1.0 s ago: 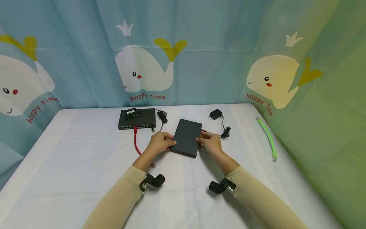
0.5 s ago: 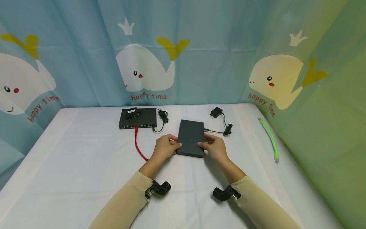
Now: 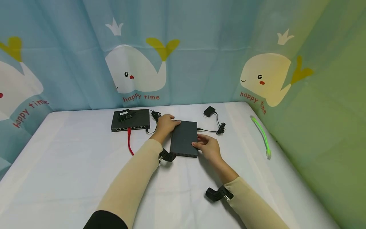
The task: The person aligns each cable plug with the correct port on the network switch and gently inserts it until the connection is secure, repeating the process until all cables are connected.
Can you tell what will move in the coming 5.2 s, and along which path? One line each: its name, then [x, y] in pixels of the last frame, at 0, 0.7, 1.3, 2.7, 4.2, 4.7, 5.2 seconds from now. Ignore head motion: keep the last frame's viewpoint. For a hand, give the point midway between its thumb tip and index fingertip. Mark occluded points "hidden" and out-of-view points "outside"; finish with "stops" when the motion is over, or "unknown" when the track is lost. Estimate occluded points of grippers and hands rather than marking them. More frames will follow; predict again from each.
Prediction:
black network switch with plain top: [184, 139] [184, 138] [188, 140] [190, 138] [190, 137] [190, 135] [190, 134]
left hand: [184, 121] [186, 121] [185, 124] [186, 125] [184, 127] [182, 130] [181, 130]
right hand: [201, 139] [201, 143] [207, 143] [211, 132] [215, 139] [214, 133] [213, 130]

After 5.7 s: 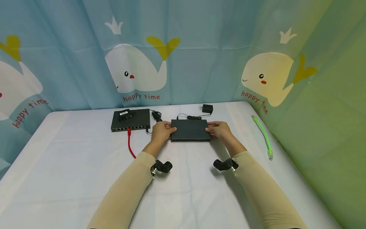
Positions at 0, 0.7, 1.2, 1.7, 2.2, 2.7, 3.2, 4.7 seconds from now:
green ethernet cable: [265, 135] [265, 135] [265, 135] [265, 135] [265, 135] [264, 133] [266, 134] [256, 145]
right hand: [213, 126] [213, 123] [220, 119] [264, 109] [264, 117] [264, 119] [262, 119] [248, 126]

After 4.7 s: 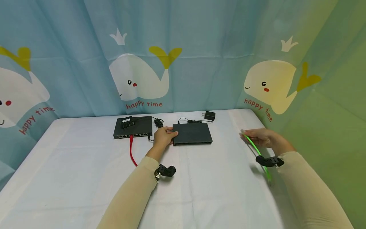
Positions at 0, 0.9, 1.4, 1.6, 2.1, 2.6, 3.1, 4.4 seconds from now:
green ethernet cable: [259, 153] [253, 169] [247, 178] [244, 179] [234, 182] [224, 179] [221, 178] [217, 175]
right hand: [251, 133] [247, 144] [240, 149] [238, 151] [230, 153] [222, 151] [217, 149] [214, 148]

